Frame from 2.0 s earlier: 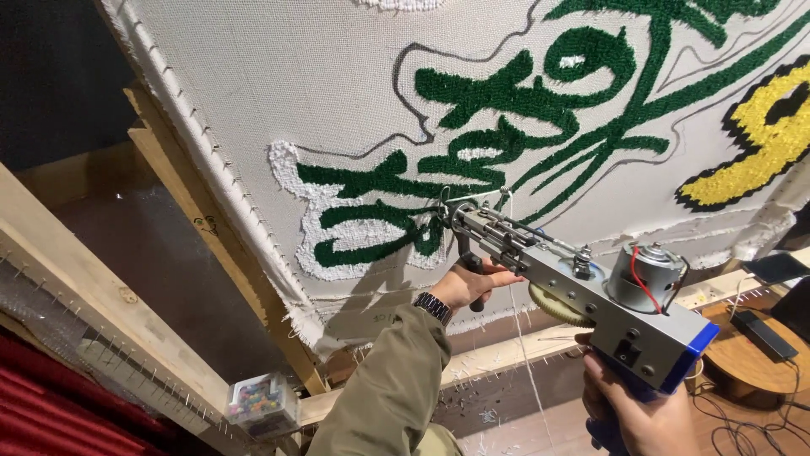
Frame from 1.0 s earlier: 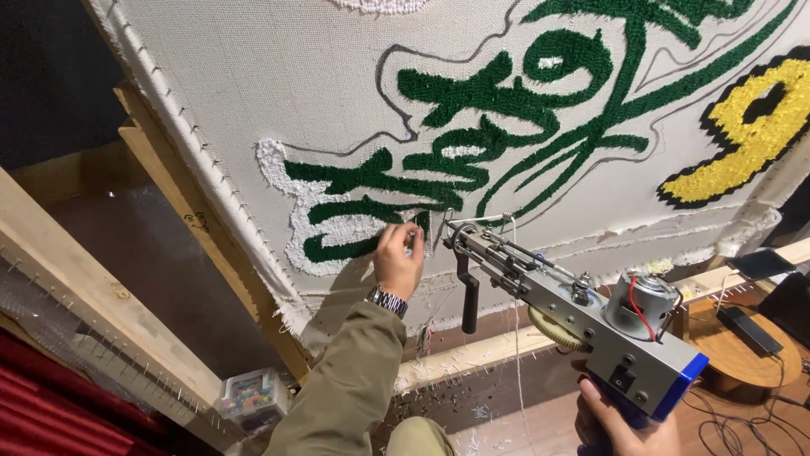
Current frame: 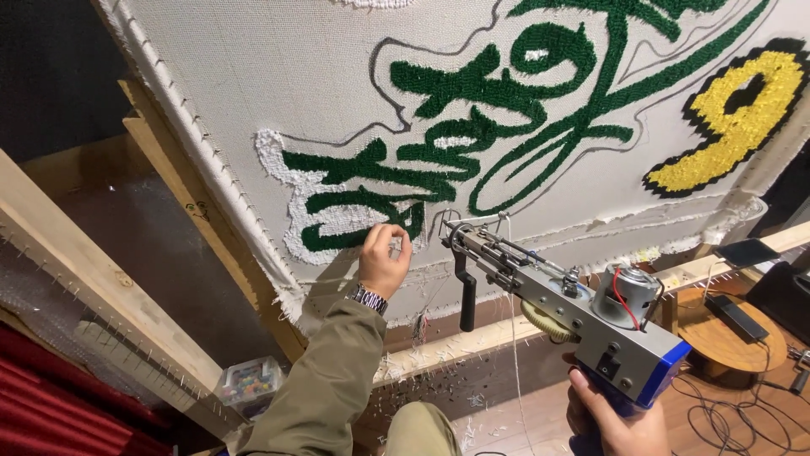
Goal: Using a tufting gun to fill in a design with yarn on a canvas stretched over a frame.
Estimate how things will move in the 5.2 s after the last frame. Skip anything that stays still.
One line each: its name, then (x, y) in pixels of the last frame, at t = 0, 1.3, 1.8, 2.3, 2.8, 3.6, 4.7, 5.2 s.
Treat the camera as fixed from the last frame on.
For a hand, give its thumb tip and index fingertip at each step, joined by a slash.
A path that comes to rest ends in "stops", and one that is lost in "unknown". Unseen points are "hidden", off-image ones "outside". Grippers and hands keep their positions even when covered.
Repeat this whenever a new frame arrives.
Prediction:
silver and blue tufting gun: (580, 322) (566, 307) (554, 333) (528, 357) (501, 381) (433, 346) (464, 368) (489, 352)
white yarn strand: (518, 367) (518, 367) (518, 367) (518, 367) outside outside (639, 282) (480, 368)
left hand: (403, 237)/(404, 238) (482, 310)/(473, 283) (482, 332)/(475, 335) (465, 337)/(470, 331) (451, 349)/(459, 330) (397, 359)/(402, 383) (421, 368)/(417, 385) (429, 357)/(427, 358)
right hand: (570, 374)/(574, 370) (561, 365)/(575, 362) (591, 400)/(592, 371) (495, 402)/(480, 404) (546, 414)/(558, 409) outside (655, 202)/(657, 205) (615, 371)/(585, 346)

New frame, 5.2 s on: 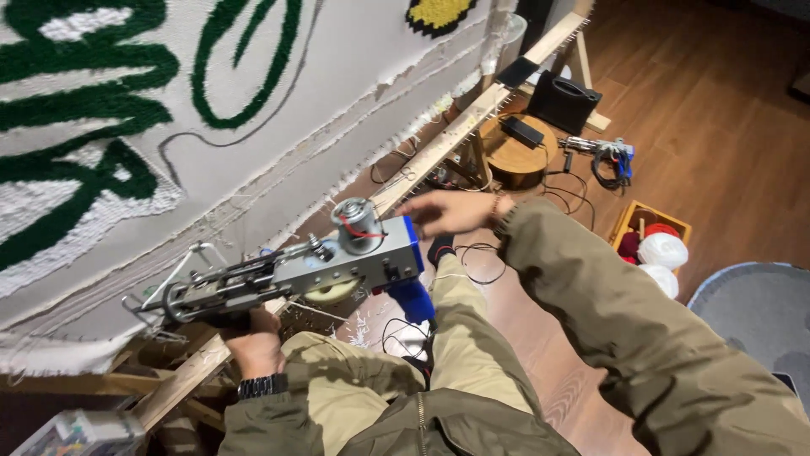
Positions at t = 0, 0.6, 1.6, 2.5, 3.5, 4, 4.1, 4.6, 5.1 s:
silver and blue tufting gun: (323, 266) (338, 235) (340, 211) (329, 173) (322, 187) (318, 180) (314, 181) (315, 183) (344, 180)
left hand: (261, 304)/(258, 307) (264, 277)/(271, 294) (273, 246)/(269, 247) (255, 184)/(246, 178) (267, 188)/(268, 195) (263, 192)/(269, 196) (262, 190)/(269, 194) (248, 184)/(244, 195) (272, 184)/(262, 202)
right hand: (423, 237)/(395, 224) (379, 269)/(392, 273) (369, 267)/(380, 279) (332, 243)/(342, 238) (276, 266)/(283, 228) (306, 264)/(307, 232) (306, 264)/(308, 227) (322, 266)/(329, 252) (348, 258)/(365, 255)

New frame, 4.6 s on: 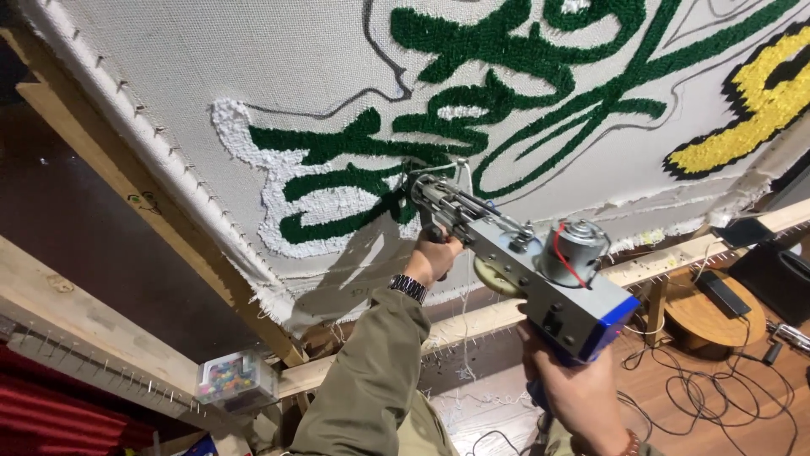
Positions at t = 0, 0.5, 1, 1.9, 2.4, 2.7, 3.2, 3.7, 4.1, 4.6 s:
silver and blue tufting gun: (532, 266) (572, 278) (554, 278) (532, 264) (516, 262) (525, 257) (559, 270) (591, 281) (562, 270) (548, 259)
left hand: (459, 240)/(454, 247) (489, 250)/(474, 261) (482, 256)/(471, 268) (472, 247)/(463, 246) (462, 243)/(451, 254) (473, 231)/(459, 247) (489, 246)/(470, 262) (504, 254)/(484, 269) (491, 258)/(487, 264) (486, 248)/(481, 251)
right hand: (526, 345)/(532, 334) (565, 353)/(580, 358) (549, 347)/(558, 348) (529, 337)/(529, 324) (518, 338)/(516, 321) (520, 334)/(521, 308) (556, 342)/(566, 351) (588, 352)/(593, 352) (562, 339)/(565, 337) (546, 323)/(545, 317)

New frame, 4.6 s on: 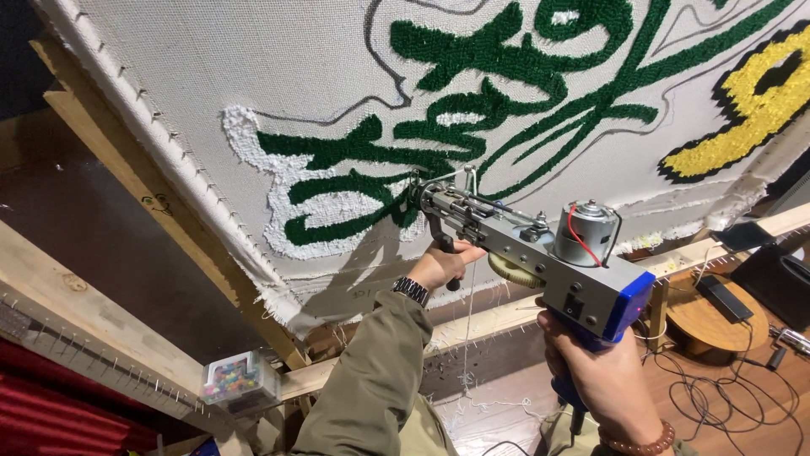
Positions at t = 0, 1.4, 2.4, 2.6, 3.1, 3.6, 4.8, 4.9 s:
silver and blue tufting gun: (544, 260) (523, 248) (581, 278) (570, 275) (556, 266) (529, 249) (571, 267) (585, 271)
left hand: (485, 250)/(480, 254) (467, 235)/(455, 237) (501, 262)/(501, 263) (494, 262)/(496, 267) (496, 257)/(494, 262) (478, 239)/(475, 250) (497, 256)/(499, 259) (503, 257)/(505, 262)
right hand: (541, 320)/(541, 315) (518, 319)/(518, 306) (581, 345)/(594, 351) (569, 345)/(578, 347) (554, 327)/(559, 331) (535, 325)/(542, 310) (571, 335)/(576, 336) (580, 337)/(595, 344)

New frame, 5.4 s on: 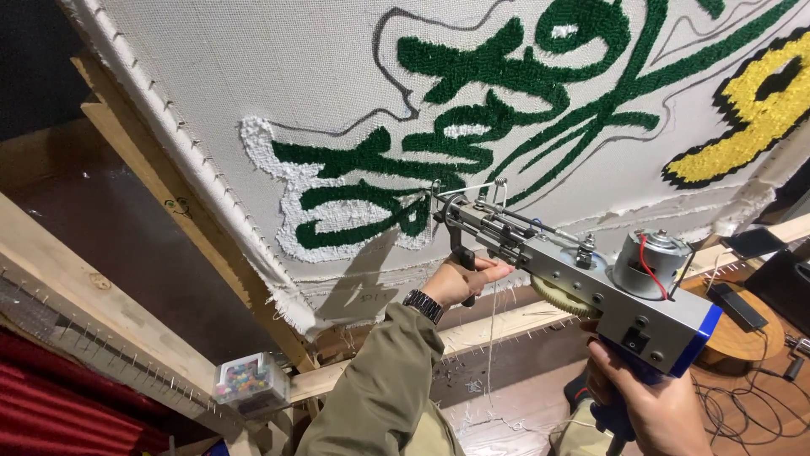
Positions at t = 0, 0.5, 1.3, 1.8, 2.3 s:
silver and blue tufting gun: (595, 285) (610, 314) (464, 366) hidden hidden
left hand: (508, 270)/(511, 272) (516, 288)/(519, 289) (412, 374)/(414, 382) unknown
right hand: (594, 349)/(605, 350) (614, 371)/(634, 375) (540, 305)/(494, 307) (428, 200)/(433, 196) (438, 204)/(438, 205)

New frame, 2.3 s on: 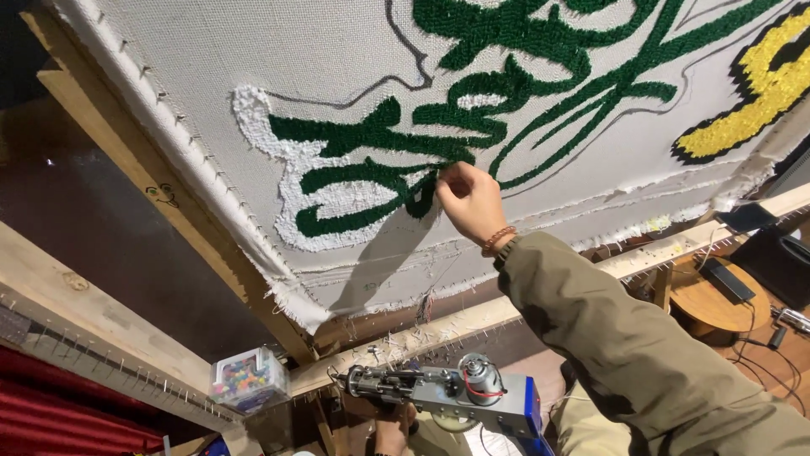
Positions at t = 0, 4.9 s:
right hand: (439, 184)/(439, 185) (479, 200)/(475, 201)

